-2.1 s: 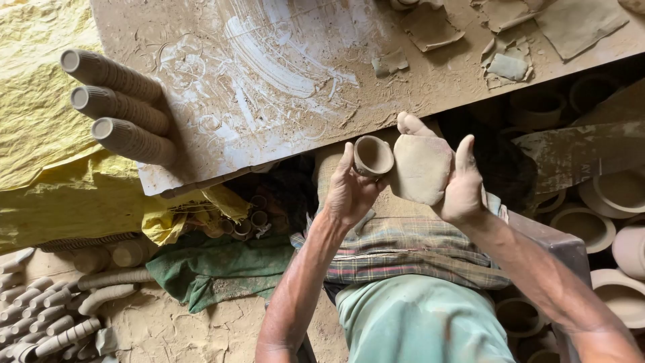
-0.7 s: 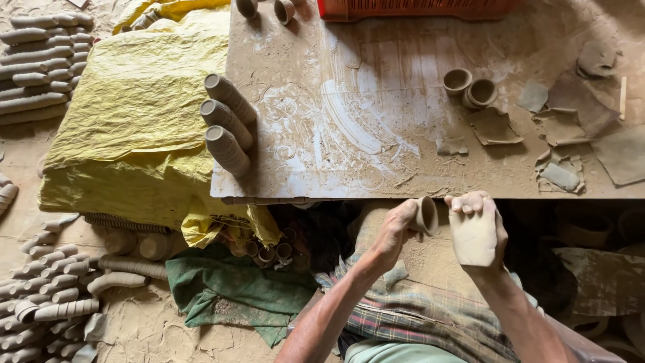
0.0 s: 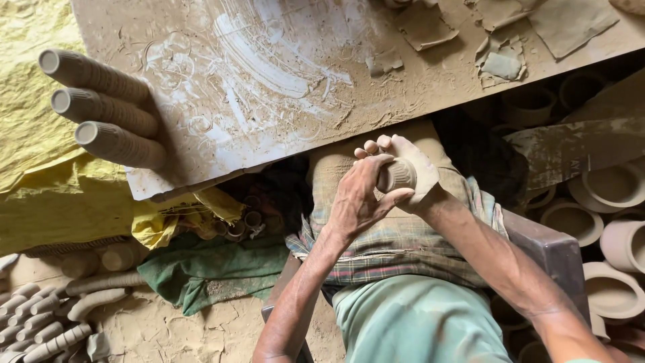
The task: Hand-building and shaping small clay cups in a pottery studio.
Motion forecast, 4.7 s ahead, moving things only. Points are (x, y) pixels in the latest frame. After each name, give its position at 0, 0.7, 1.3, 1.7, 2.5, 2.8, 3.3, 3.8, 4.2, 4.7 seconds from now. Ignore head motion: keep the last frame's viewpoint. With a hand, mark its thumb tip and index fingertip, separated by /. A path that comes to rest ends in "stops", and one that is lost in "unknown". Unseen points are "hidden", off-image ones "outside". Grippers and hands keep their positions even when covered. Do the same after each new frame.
small ribbed clay cup: (397, 175) (410, 178) (389, 190) (385, 188) (379, 183) (380, 188) (383, 197) (385, 190) (387, 185) hidden
clay-covered sanding sheet: (418, 169) (417, 177) (407, 183) (375, 213) (392, 181) (387, 219) (402, 179) (387, 208) (407, 171) (399, 169)
left hand: (408, 193)/(391, 159) (352, 155)/(359, 151) (391, 180)/(381, 169) (376, 174)/(385, 168) (373, 171)/(380, 166) (382, 179)/(394, 171) (389, 186)/(391, 177) (383, 170)/(385, 162) (392, 177)/(394, 169) (379, 157)/(383, 160)
right hand: (394, 135)/(388, 147) (397, 137)/(405, 148) (392, 147)/(383, 165) (365, 196)/(367, 188) (394, 130)/(376, 152) (390, 147)/(375, 155) (378, 142)/(364, 164) (383, 163)/(371, 161) (400, 126)/(365, 145) (398, 146)/(373, 144)

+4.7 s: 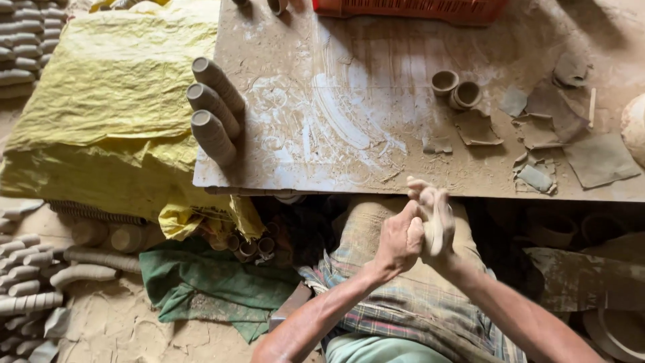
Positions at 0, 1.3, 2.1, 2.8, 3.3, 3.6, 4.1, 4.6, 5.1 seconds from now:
small ribbed clay cup: hidden hidden (423, 241) (429, 256) (428, 251) (427, 247) (427, 238) (427, 245) (425, 243)
clay-covered sanding sheet: (435, 227) (404, 271) (442, 234) (447, 245) (425, 271) (442, 245) (439, 240) (444, 233) (405, 267)
left hand: (416, 218)/(417, 223) (412, 239)/(416, 231) (422, 226)/(428, 220) (437, 253)/(432, 247) (429, 239)/(440, 239) (425, 233)/(432, 227) (421, 227)/(428, 225) (437, 249)/(433, 233) (416, 222)/(424, 218)
right hand: (439, 206)/(417, 202) (413, 220)/(400, 221) (439, 197)/(412, 207) (429, 204)/(399, 217) (419, 235)/(421, 228) (449, 212)/(421, 220) (455, 203)/(433, 216) (444, 208)/(420, 208) (444, 198)/(420, 208)

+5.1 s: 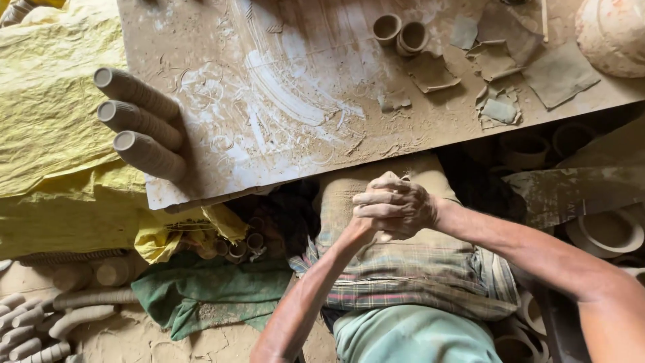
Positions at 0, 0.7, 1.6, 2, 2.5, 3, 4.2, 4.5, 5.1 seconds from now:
small ribbed clay cup: (401, 208) (398, 206) (408, 209) (407, 206) (406, 203) (396, 192) (400, 190) (394, 187) (405, 186)
clay-covered sanding sheet: (386, 233) (415, 204) (425, 202) (408, 226) (421, 194) (410, 187) (430, 193) (428, 188) (423, 177)
left hand: (391, 188)/(397, 182) (392, 195)/(394, 190) (406, 198)/(407, 197) (424, 200)/(424, 199) (402, 193)/(405, 189) (392, 178)/(393, 179) (378, 170)/(404, 178) (383, 174)/(394, 172) (410, 192)/(395, 167)
right hand: (416, 158)/(393, 171) (399, 166)/(371, 179) (415, 161)/(389, 181) (438, 162)/(408, 159) (419, 168)/(400, 176) (407, 149)/(389, 159) (446, 153)/(420, 162) (426, 156)/(411, 155) (433, 171)/(402, 164)

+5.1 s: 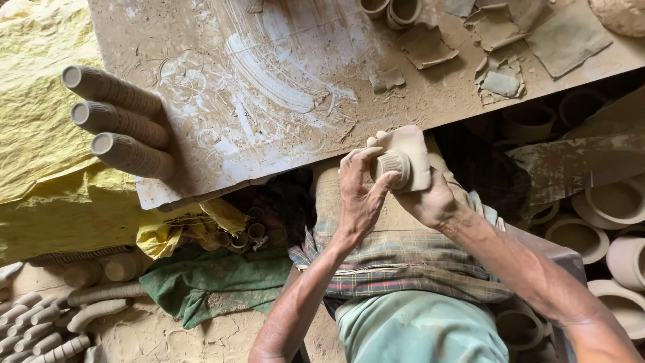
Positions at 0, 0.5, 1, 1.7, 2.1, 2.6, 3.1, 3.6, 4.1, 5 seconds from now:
small ribbed clay cup: (392, 169) (390, 172) (394, 170) (405, 174) (418, 176) (414, 190) (420, 191) (415, 188) (418, 183) (415, 180)
clay-covered sanding sheet: (410, 157) (406, 164) (411, 166) (416, 161) (426, 172) (427, 186) (430, 178) (429, 190) (433, 178) (431, 181)
left hand: (398, 175)/(379, 150) (398, 179)/(379, 150) (404, 184)/(385, 152) (413, 196)/(396, 158) (395, 174)/(396, 166) (418, 191)/(422, 188) (415, 206)/(424, 176) (413, 190)/(424, 184) (416, 210)/(419, 175) (415, 204)/(401, 164)
right hand: (420, 150)/(386, 145) (412, 149)/(383, 148) (419, 147)/(383, 141) (416, 163)/(395, 144) (429, 173)/(414, 145) (427, 189)/(408, 162) (434, 174)/(413, 157) (429, 193)/(412, 162) (437, 179)/(417, 152) (434, 178)/(415, 149)

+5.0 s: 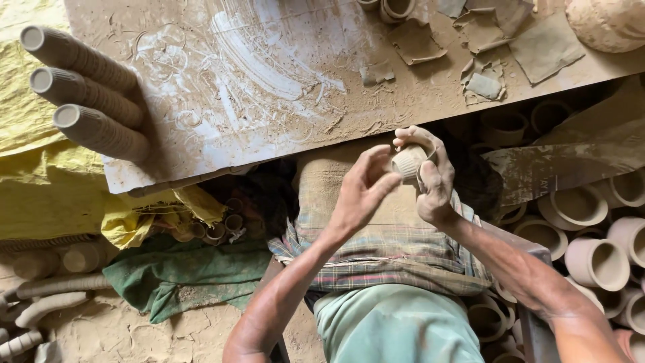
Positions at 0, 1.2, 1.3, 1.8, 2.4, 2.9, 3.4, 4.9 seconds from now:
small ribbed clay cup: (410, 163) (410, 173) (411, 169) (411, 171) (415, 168) (409, 168) (410, 167) (375, 146)
clay-covered sanding sheet: (425, 164) (425, 169) (425, 168) (425, 167) (431, 170) (422, 161) (424, 165) (400, 159)
left hand: (407, 188)/(396, 148) (401, 186)/(400, 153) (397, 185)/(411, 164) (412, 188)/(397, 149) (414, 183)/(418, 155) (391, 182)/(402, 158) (409, 191)/(398, 147) (355, 147)/(372, 140)
right hand: (430, 161)/(411, 133) (431, 166)/(410, 136) (431, 162)/(410, 133) (425, 170)/(410, 140) (434, 173)/(418, 142) (427, 157)/(402, 132) (429, 159)/(407, 130) (416, 150)/(397, 133)

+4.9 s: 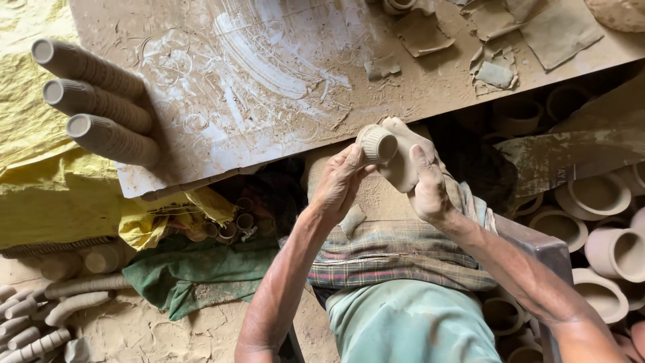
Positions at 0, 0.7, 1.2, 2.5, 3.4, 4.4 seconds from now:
small ribbed clay cup: (377, 144) (384, 146) (383, 150) (354, 134) (353, 135) (361, 138)
clay-covered sanding sheet: (403, 157) (407, 158) (407, 157) (381, 131) (376, 133) (395, 142)
left hand: (357, 146)/(375, 139) (381, 168)/(387, 147) (382, 167)/(388, 156) (361, 146)/(360, 130) (352, 146)/(361, 136) (343, 143)/(357, 130)
right hand: (419, 148)/(401, 131) (419, 147)/(391, 135) (420, 150)/(398, 133) (373, 167)/(372, 126) (368, 175)/(370, 124) (410, 144)/(392, 111)

